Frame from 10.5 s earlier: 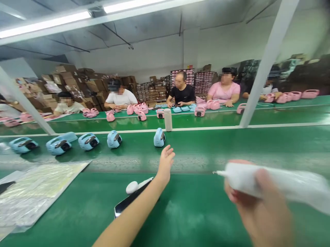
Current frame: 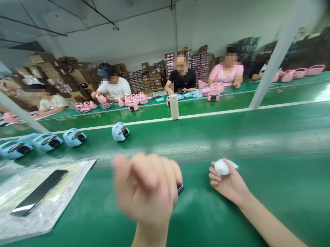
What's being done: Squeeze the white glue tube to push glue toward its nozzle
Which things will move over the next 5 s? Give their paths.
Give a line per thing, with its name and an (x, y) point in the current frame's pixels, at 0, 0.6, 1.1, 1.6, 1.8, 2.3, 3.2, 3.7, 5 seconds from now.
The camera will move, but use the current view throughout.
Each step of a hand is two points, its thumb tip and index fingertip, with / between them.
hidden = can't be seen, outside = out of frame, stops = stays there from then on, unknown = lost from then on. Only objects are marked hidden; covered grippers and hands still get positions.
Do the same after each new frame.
white D7000 glue tube: (225, 167) (235, 174) (232, 190) (237, 198) (242, 203) (235, 199) (229, 183) (237, 173) (238, 181)
left hand: (133, 148)/(145, 142) (258, 179)/(241, 170) (253, 178)/(229, 187) (243, 165)/(231, 157) (244, 173)/(244, 159) (219, 168)/(237, 162) (205, 160)/(211, 152) (230, 169)/(208, 138) (252, 182)/(231, 143)
right hand: (224, 160)/(215, 165) (252, 168)/(215, 181) unknown

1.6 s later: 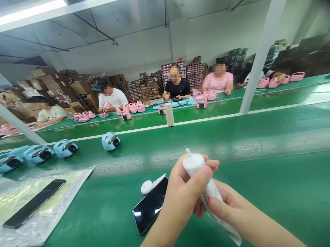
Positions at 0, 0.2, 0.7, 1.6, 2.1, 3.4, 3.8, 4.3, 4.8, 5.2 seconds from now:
white D7000 glue tube: (209, 193) (211, 197) (208, 195) (204, 182) (209, 172) (207, 178) stops
left hand: (209, 165)/(208, 160) (207, 170)/(216, 161) (191, 168)/(212, 164) (181, 162)/(192, 156) (197, 168)/(187, 145) (210, 176)/(202, 148) (202, 188)/(204, 152) (200, 191)/(202, 155) stops
right hand: (209, 198)/(195, 209) (222, 200)/(199, 215) (214, 187)/(187, 210) (223, 186)/(195, 177) (234, 184)/(212, 168) (226, 199)/(212, 175) (227, 203)/(212, 176) (226, 201)/(211, 172) stops

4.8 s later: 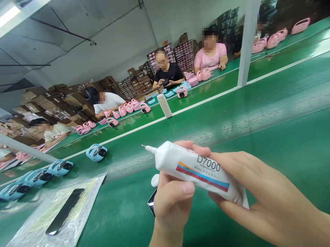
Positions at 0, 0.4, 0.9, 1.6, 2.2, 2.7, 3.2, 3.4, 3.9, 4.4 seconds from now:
white D7000 glue tube: (199, 171) (198, 170) (198, 170) (198, 168) (198, 168) (198, 166) (195, 168) (196, 167) (196, 164) (203, 163)
left hand: (191, 183)/(190, 146) (191, 184)/(190, 146) (190, 187)/(189, 146) (192, 183)/(191, 145) (166, 165)/(189, 145) (186, 163)/(190, 144) (166, 153)/(189, 149) (172, 153)/(187, 147) (199, 165)/(191, 145) (201, 161)/(195, 154)
right hand: (224, 185)/(204, 161) (225, 187)/(204, 161) (221, 185)/(204, 161) (221, 185)/(204, 160) (218, 186)/(203, 162) (217, 186)/(202, 159) (215, 181)/(201, 159) (215, 182)/(202, 159) (214, 183)/(201, 156) (222, 177)/(207, 154)

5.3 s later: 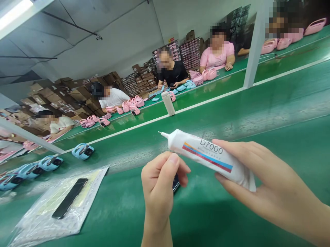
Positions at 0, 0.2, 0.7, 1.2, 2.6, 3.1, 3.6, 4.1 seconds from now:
white D7000 glue tube: (208, 154) (209, 152) (217, 144) (209, 155) (213, 158) (196, 152) (198, 168) (194, 158)
left hand: (175, 155)/(190, 176) (173, 156)/(190, 167) (171, 148)/(172, 132) (183, 156)/(190, 169) (199, 168)/(194, 150) (205, 166)/(189, 137) (225, 196)/(201, 148) (214, 171)/(199, 148)
right hand: (225, 169)/(214, 146) (225, 166)/(215, 143) (233, 162)/(224, 138) (232, 165)/(221, 145) (237, 161)/(226, 154) (228, 182)/(217, 146) (228, 183)/(211, 162) (225, 173)/(207, 159)

